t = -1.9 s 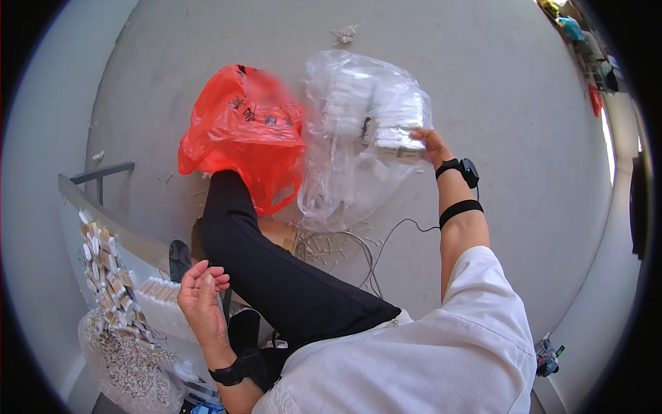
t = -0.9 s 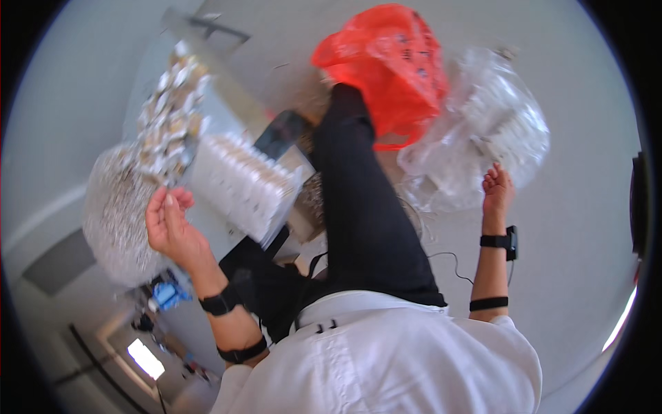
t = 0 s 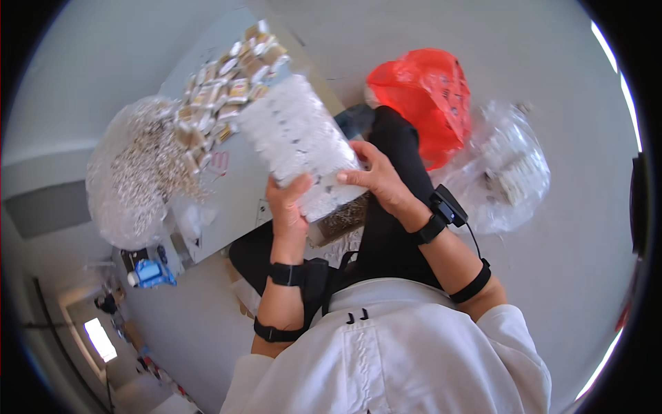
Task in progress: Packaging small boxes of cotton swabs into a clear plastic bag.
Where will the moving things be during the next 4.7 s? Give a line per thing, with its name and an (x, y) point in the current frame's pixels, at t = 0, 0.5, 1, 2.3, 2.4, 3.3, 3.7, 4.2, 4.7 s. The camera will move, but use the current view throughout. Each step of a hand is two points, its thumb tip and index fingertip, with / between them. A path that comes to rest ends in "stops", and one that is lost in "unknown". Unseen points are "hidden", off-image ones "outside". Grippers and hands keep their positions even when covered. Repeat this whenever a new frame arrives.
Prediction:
clear bag filled with swab packs: (301, 145) (499, 187) (459, 190) (477, 208) (479, 208) (480, 212) (480, 212) (480, 212) hidden
large translucent plastic sack: (496, 169) (496, 169) (496, 169) (494, 180) (495, 180) (490, 188) (479, 187) (498, 162) (498, 162)
clear zip bag: hidden hidden hidden hidden hidden hidden hidden (504, 239) (377, 147)
left hand: (305, 175)/(291, 154) (381, 174)/(376, 147) (355, 173)/(352, 160) (338, 162)/(338, 156) (337, 161)/(338, 156) (330, 152)/(326, 158) (328, 153)/(324, 160) (343, 146)/(343, 144) (337, 179)/(361, 143)
right hand: (335, 178)/(341, 152) (512, 224)/(504, 204) (468, 196)/(462, 199) (483, 230)/(490, 245) (483, 229)/(492, 243) (474, 230)/(476, 226) (461, 211)/(466, 213) (512, 233)/(506, 233) (424, 154)/(411, 146)

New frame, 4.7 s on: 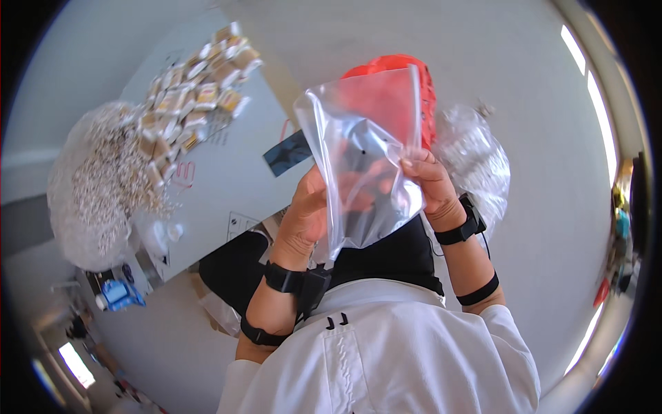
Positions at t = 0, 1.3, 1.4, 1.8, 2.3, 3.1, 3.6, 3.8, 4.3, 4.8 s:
clear zip bag: (362, 155) (286, 171) (286, 167) (283, 170) (279, 177) (289, 182) (287, 183) (291, 184) (295, 184) (302, 180)
left hand: (327, 189)/(344, 152) (261, 196)/(263, 203) (262, 196)/(262, 203) (261, 197)/(263, 204) (255, 205)/(258, 207) (258, 206)/(258, 211) (260, 205)/(259, 204) (262, 204)/(261, 206) stops
right hand: (407, 162)/(394, 154) (263, 207)/(267, 201) (259, 201)/(268, 201) (262, 189)/(270, 196) (258, 204)/(266, 208) (262, 199)/(266, 209) (262, 195)/(263, 205) (263, 195)/(264, 205) (263, 196)/(265, 206) (267, 202)/(272, 211)

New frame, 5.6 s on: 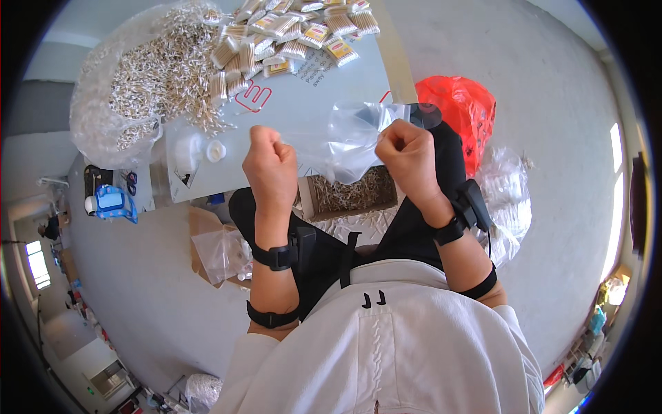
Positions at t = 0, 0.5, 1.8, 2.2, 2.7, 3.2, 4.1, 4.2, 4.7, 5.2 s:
clear zip bag: (352, 140) (370, 115) (372, 158) (381, 138) (387, 136) (385, 139) (380, 142) (380, 141) (381, 155) (385, 163)
small cotton swab pack: (314, 35) (314, 35) (314, 35) (314, 35) (314, 31) (316, 49) (335, 107) stops
small cotton swab pack: (281, 26) (281, 26) (281, 26) (281, 26) (281, 26) (281, 26) (284, 22) (283, 23) (283, 43) (299, 90)
left hand: (281, 144)/(280, 141) (342, 165)/(348, 147) (320, 69)/(320, 80) (347, 67)/(331, 72) (318, 43)/(313, 36) (313, 62)/(312, 60) (278, 39)/(275, 26) (272, 38)/(271, 29) (269, 58)/(268, 54) (285, 77)/(281, 82)
right hand: (378, 144)/(386, 152) (357, 161)/(359, 159) (412, 161)/(405, 156) (426, 154)/(417, 146) (431, 153)/(423, 146) (422, 153)/(415, 146) (421, 154)/(414, 148) (422, 154)/(415, 148) (421, 162)/(416, 159) (421, 173)/(415, 170)

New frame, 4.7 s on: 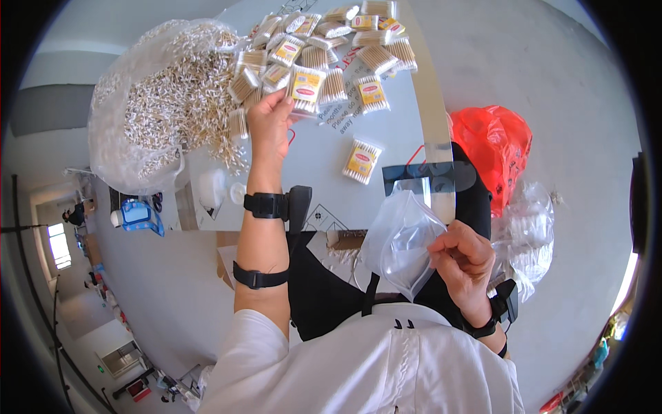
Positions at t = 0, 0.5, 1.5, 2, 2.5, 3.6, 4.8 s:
clear zip bag: (401, 242) (405, 247) (405, 252) (403, 258) (404, 259) (403, 250) (407, 262)
small cotton swab pack: (362, 160) (362, 160) (362, 160) (362, 160) (364, 164) (357, 159) (357, 195)
small cotton swab pack: (305, 89) (321, 148) stops
small cotton swab pack: (332, 85) (332, 85) (337, 123) (347, 152) (361, 157) (357, 157) (340, 168)
left hand: (291, 98)/(291, 90) (311, 115)/(306, 120) (322, 123)/(322, 109) (339, 146)/(331, 137) (360, 155)/(351, 151) (358, 151)/(346, 144) (341, 171)/(339, 152)
right hand: (441, 254)/(435, 253) (439, 261)/(433, 259) (437, 264)/(431, 264) (436, 270)/(429, 268) (435, 273)/(429, 271) (421, 261)/(436, 240) (435, 270)/(444, 246)

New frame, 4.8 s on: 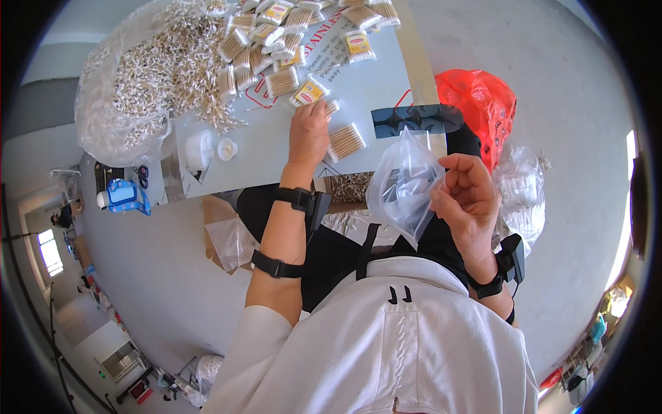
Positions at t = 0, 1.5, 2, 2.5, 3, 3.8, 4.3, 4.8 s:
clear zip bag: (405, 186) (410, 188) (410, 189) (404, 188) (406, 166) (381, 155) (344, 158) (341, 170)
small cotton swab pack: (346, 141) (346, 141) (347, 148) (350, 143) (380, 183) (384, 134) (354, 145) (362, 157)
small cotton swab pack: (329, 108) (325, 123) (342, 143) (352, 137) (382, 168) (368, 117) (335, 128) (353, 140)
left hand: (328, 121)/(325, 103) (314, 115)/(301, 108) (340, 155)/(321, 146) (350, 158)/(334, 132) (376, 201)/(369, 171) (375, 129)/(379, 118) (339, 128)/(347, 119) (361, 152)/(364, 143)
right hand: (437, 193)/(441, 166) (446, 196)/(450, 168) (442, 197)/(448, 170) (434, 196)/(439, 167) (413, 188)/(413, 179) (331, 255)/(333, 246) (373, 209)/(377, 191) (351, 216)/(351, 215)

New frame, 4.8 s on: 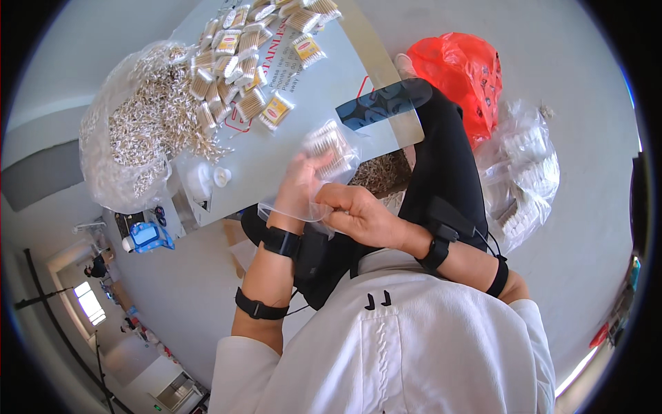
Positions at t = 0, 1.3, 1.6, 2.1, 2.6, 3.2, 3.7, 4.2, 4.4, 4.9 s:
clear zip bag: (313, 174) (313, 160) (332, 145) (339, 147) (325, 147) (319, 138) (326, 125) (334, 111) (338, 112) (373, 99)
small cotton swab pack: (335, 155) hidden (349, 134) (364, 135) (355, 126) (361, 126) (368, 109) (332, 106) (332, 108) hidden
small cotton swab pack: (324, 141) hidden (343, 126) (354, 127) (350, 118) (357, 113) (365, 99) (328, 103) (327, 105) hidden
left hand: (332, 151)/(337, 140) (349, 148)/(345, 135) (358, 146)/(350, 130) (356, 135)/(347, 121) (354, 128)/(354, 122) (346, 116)/(343, 103) (323, 131)/(328, 99) (303, 124)/(292, 84) (311, 111)/(295, 80) (353, 80)/(350, 49)
right hand: (326, 215)/(327, 215) (314, 172)/(316, 133) (293, 187)/(291, 172) (295, 208)/(280, 195) (373, 151)/(372, 114) (370, 149)/(380, 109) (382, 129)/(393, 90) (370, 146)/(365, 129) (361, 116)/(357, 111) (358, 111)/(349, 100)

